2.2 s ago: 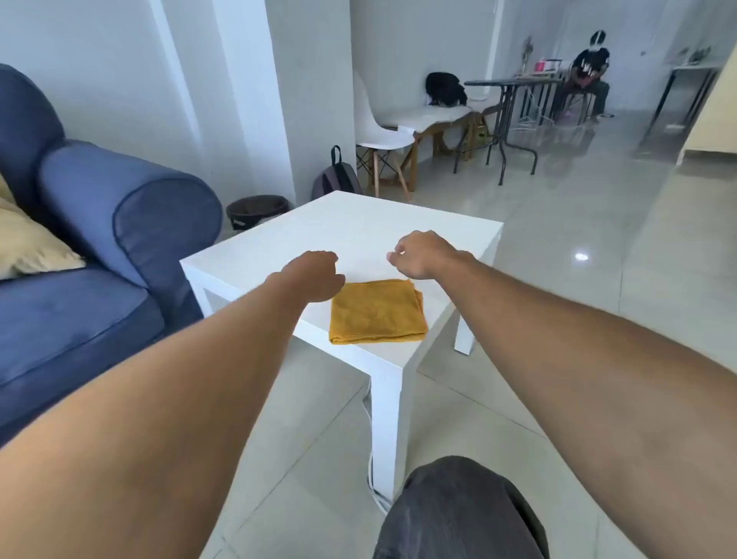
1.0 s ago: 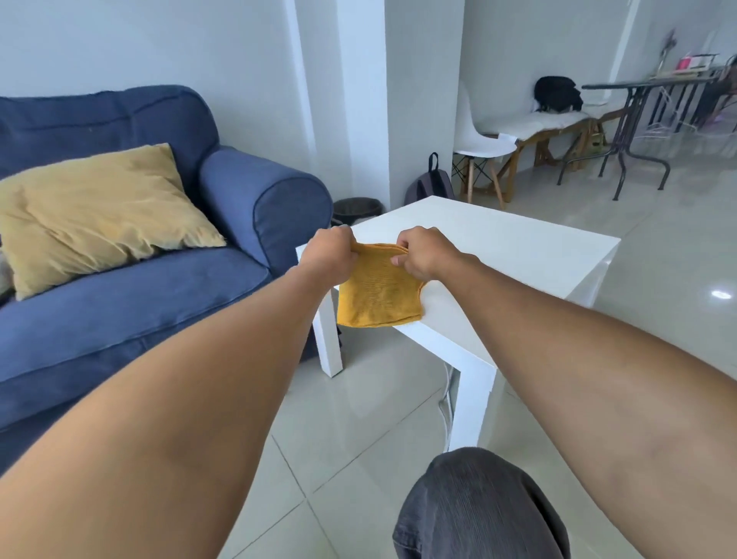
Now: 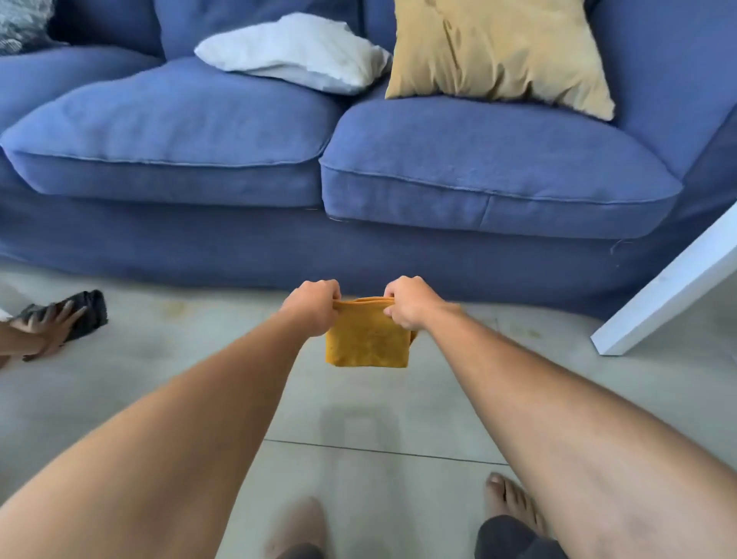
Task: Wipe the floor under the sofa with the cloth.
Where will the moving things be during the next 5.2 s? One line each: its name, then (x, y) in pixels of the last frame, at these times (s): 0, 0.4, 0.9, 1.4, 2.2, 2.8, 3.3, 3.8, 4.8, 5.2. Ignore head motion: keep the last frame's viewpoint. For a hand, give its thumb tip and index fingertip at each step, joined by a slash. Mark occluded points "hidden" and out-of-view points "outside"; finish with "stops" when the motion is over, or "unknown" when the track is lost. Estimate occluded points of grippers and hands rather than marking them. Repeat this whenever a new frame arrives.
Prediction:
folded yellow cloth: (368, 333) (334, 291) (340, 327) (352, 325) (338, 320) (279, 348) (343, 319) (413, 348) (427, 336) (335, 337)
left hand: (327, 305)/(335, 304) (303, 283)/(310, 279) (342, 329)/(335, 309) (375, 331)/(374, 310) (360, 320)/(356, 302) (304, 348)/(301, 327) (370, 316)/(364, 299) (436, 360)/(435, 338) (452, 346)/(450, 327) (360, 340)/(356, 320)
right hand: (389, 311)/(389, 313) (357, 282)/(353, 283) (387, 360)/(392, 348) (400, 365)/(403, 349) (395, 368)/(403, 347) (398, 369)/(404, 345) (436, 369)/(445, 348) (459, 371)/(464, 351) (469, 369)/(475, 351) (489, 377)/(496, 358)

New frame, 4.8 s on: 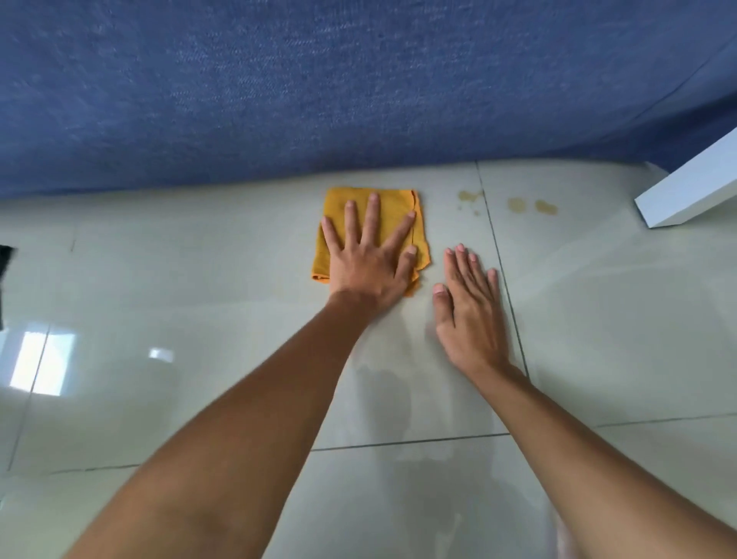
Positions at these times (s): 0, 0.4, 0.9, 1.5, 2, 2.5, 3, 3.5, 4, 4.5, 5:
folded yellow cloth: (370, 239) (207, 265) (347, 213) (352, 259) (355, 200) (532, 209) (386, 229) (539, 197) (550, 277) (340, 310) (129, 289)
left hand: (413, 251)/(407, 216) (253, 264)/(242, 228) (399, 210)/(386, 180) (384, 268)/(383, 230) (398, 192)/(382, 167) (574, 230)/(573, 197) (423, 240)/(420, 204) (586, 214)/(579, 180) (598, 305)/(598, 264) (376, 324)/(367, 279) (173, 279)/(157, 245)
right hand: (442, 287)/(451, 252) (475, 295)/(486, 259) (476, 295)/(489, 257) (521, 295)/(537, 262) (530, 292)/(553, 262) (578, 307)/(594, 276) (592, 303)/(619, 276) (624, 310)/(657, 293) (625, 318)/(651, 292) (437, 317)/(449, 277) (394, 321)/(411, 282)

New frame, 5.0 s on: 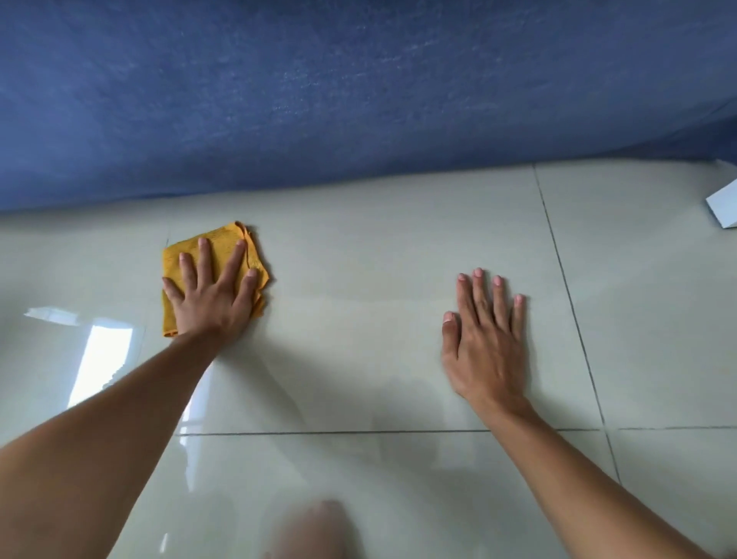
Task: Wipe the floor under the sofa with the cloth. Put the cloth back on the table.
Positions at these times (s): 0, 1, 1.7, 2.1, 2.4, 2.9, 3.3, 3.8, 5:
folded yellow cloth: (214, 280) (502, 220) (613, 311) (609, 354) (596, 350) (647, 352) outside hidden hidden
left hand: (251, 273)/(237, 242) (547, 229)/(536, 193) (667, 351)/(665, 306) (619, 306)/(605, 276) (578, 297)/(577, 274) (645, 313)/(632, 293) outside unknown
right hand: (454, 315)/(469, 279) (650, 324)/(674, 294) (726, 320)/outside (660, 311)/(661, 293) (631, 316)/(643, 295) (687, 326)/(677, 310) outside unknown

